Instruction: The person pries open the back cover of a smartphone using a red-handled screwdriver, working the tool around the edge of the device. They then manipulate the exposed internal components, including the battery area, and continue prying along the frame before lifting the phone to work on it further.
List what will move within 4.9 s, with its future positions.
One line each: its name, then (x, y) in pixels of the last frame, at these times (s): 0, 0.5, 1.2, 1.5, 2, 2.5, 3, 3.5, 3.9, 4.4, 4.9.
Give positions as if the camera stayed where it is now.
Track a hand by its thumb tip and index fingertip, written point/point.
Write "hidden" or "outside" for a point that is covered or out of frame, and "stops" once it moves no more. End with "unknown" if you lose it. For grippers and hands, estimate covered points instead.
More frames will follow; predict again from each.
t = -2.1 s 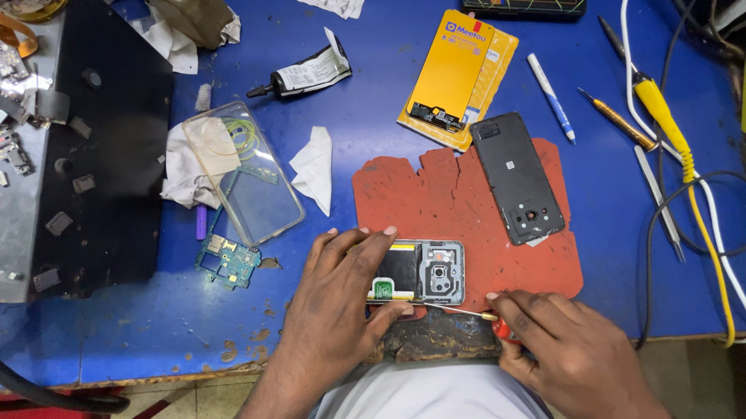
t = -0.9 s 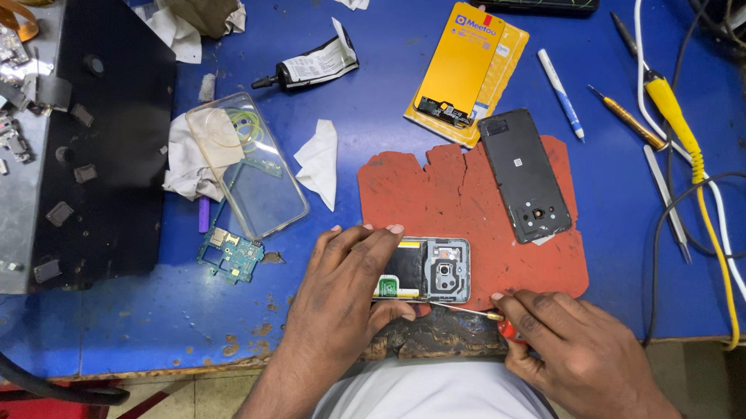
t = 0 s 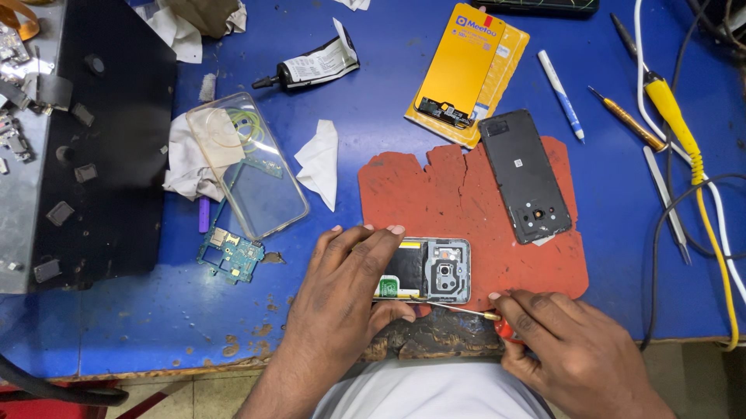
red-handled screwdriver: (502, 326) (498, 327) (497, 326) (490, 332) (492, 385) (488, 401) (557, 335) (552, 287) (547, 268) (542, 264) (549, 268)
left hand: (418, 317)/(396, 228) (416, 320)/(396, 232) (417, 318)/(397, 230) (414, 316)/(395, 230) (408, 367)/(404, 359) (386, 381)/(370, 396) (268, 328)/(271, 322) (289, 268)/(295, 241) (366, 308)/(341, 233) (365, 307)/(336, 226) (357, 303)/(339, 223)
right hand: (510, 344)/(507, 296) (507, 339)/(497, 296) (504, 341)/(496, 294) (504, 342)/(489, 302) (500, 413)/(479, 353) (506, 410)/(484, 368) (550, 363)/(545, 309) (546, 311)/(557, 261) (546, 289)/(550, 242) (539, 284)/(541, 237) (545, 293)/(552, 243)

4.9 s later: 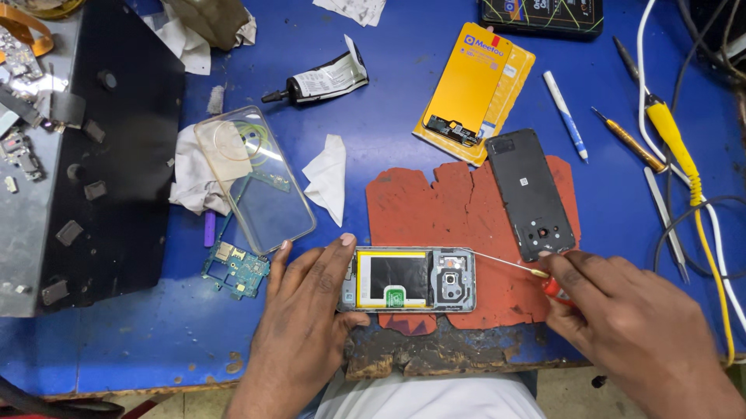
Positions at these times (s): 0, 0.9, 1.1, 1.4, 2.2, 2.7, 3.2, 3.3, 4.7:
opened smartphone with exposed battery: (406, 279) (405, 280) (430, 283) (441, 281) (452, 263) stops
red-handled screwdriver: (551, 285) (487, 277) (531, 281) (504, 275) (489, 328) (479, 362) (482, 366) (483, 367) (497, 377)
left hand: (361, 318)/(345, 238) (365, 318)/(349, 239) (395, 325)/(373, 241) (405, 325)/(374, 229) (445, 339)/(399, 261) (425, 338)/(391, 270) stops
right hand: (547, 310)/(554, 260) (494, 296)/(486, 251) (529, 303)/(529, 252) (509, 299)/(503, 251) (487, 351)/(490, 296) (486, 373)/(482, 322) (492, 380)/(488, 329) (494, 381)/(490, 330) (503, 391)/(500, 341)

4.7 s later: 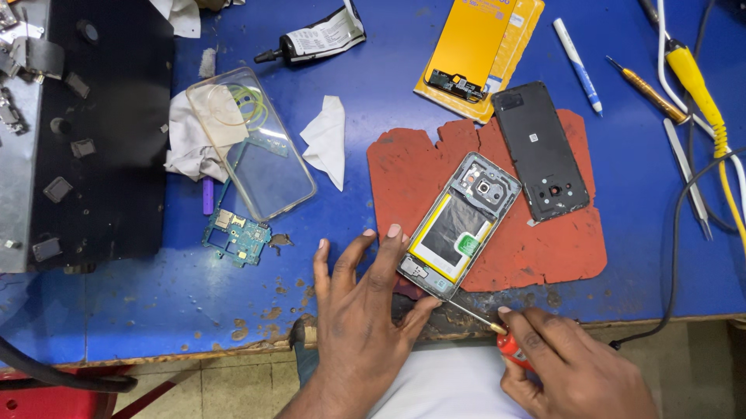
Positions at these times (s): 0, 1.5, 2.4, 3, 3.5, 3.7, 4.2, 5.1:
opened smartphone with exposed battery: (459, 226) (460, 228) (461, 227) (462, 228) (461, 227) (461, 227) (461, 228) (464, 251)
red-handled screwdriver: (508, 345) (507, 343) (509, 345) (502, 345) (483, 333) (481, 330) (477, 325) (567, 287)
left hand: (435, 304)/(396, 233) (436, 305)/(396, 233) (436, 304)/(395, 232) (436, 305)/(400, 231) (436, 304)/(400, 228) (436, 304)/(399, 229) (437, 305)/(398, 228) (417, 299)/(420, 209)
right hand: (514, 358)/(511, 309) (511, 360)/(512, 310) (514, 366)/(515, 314) (506, 370)/(507, 313) (489, 356)/(491, 300) (486, 356)/(487, 295) (483, 343)/(487, 288) (572, 313)/(567, 258)

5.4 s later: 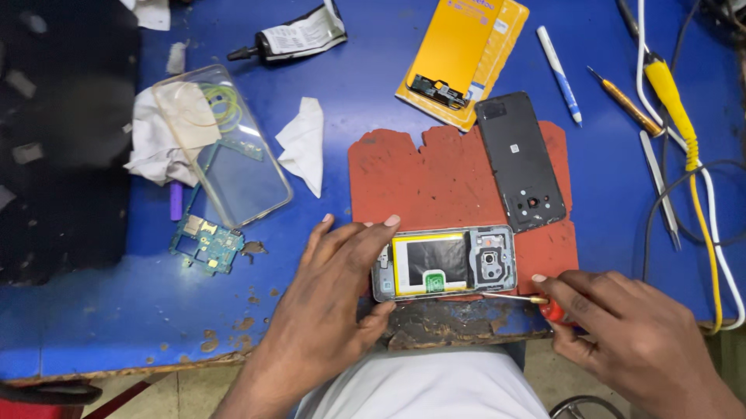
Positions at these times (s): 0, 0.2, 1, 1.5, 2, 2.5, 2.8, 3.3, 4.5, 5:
red-handled screwdriver: (550, 308) (547, 317) (532, 316) (528, 316) (528, 316) (525, 318) (523, 321) (518, 324) (506, 325) (500, 326)
right hand: (557, 336)/(546, 284) (553, 345)/(548, 290) (538, 331)/(529, 285) (538, 329)/(525, 284) (533, 327)/(527, 282) (534, 328)/(526, 287) (532, 328)/(523, 289) (528, 330)/(520, 291) (521, 335)/(509, 293) (513, 335)/(502, 291)

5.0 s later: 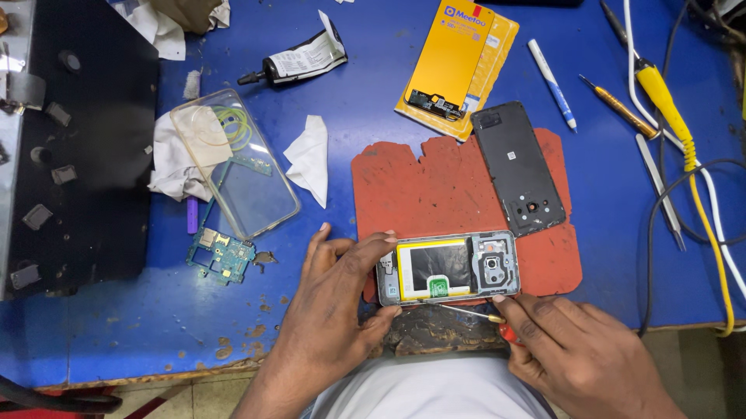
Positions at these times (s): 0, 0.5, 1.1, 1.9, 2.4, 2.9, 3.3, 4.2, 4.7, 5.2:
red-handled screwdriver: (507, 331) (506, 330) (496, 331) (493, 331) (490, 331) (484, 332) (478, 333) (452, 415) hidden hidden
left hand: (393, 316)/(388, 235) (392, 315)/(390, 235) (395, 318)/(392, 232) (395, 317)/(393, 231) (396, 318)/(393, 232) (396, 318)/(396, 233) (390, 318)/(396, 233) (368, 376)/(362, 379) (359, 388)/(363, 385) (291, 385)/(304, 372)
right hand: (521, 340)/(507, 295) (521, 334)/(506, 293) (516, 339)/(494, 294) (510, 337)/(489, 293) (506, 337)/(486, 294) (503, 336)/(479, 294) (497, 339)/(476, 300) outside/(443, 411) outside outside/(457, 413)

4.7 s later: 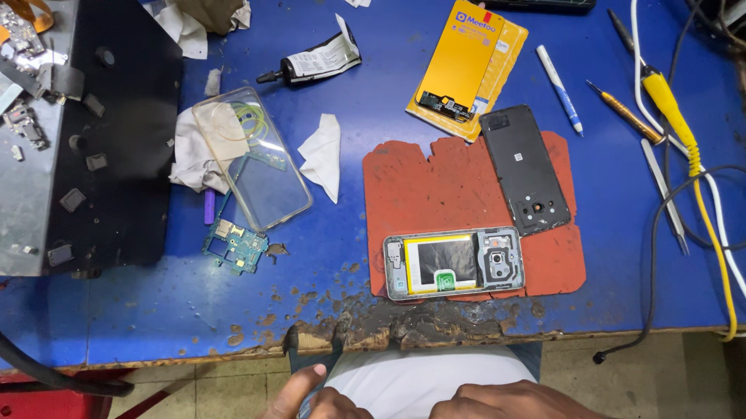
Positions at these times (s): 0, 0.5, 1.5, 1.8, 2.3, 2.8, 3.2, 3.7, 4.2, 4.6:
red-handled screwdriver: hidden hidden (601, 305) (619, 300) (632, 305) (613, 298) (588, 310) (565, 311) (577, 308) (575, 309)
left hand: (364, 381)/(368, 378) (297, 377)/(311, 364) (387, 303)/(376, 230) (393, 314)/(390, 235) (399, 317)/(394, 245) (396, 309)/(391, 241) (395, 305)/(390, 233) (399, 306)/(395, 229) stops
right hand: outside/(444, 418) outside/(459, 411) (617, 325)/(606, 284) (631, 311)/(614, 270) (645, 312)/(625, 271) (634, 313)/(607, 268) (602, 331)/(585, 281) (575, 333)/(562, 282) (591, 323)/(570, 277) (593, 324)/(571, 276)

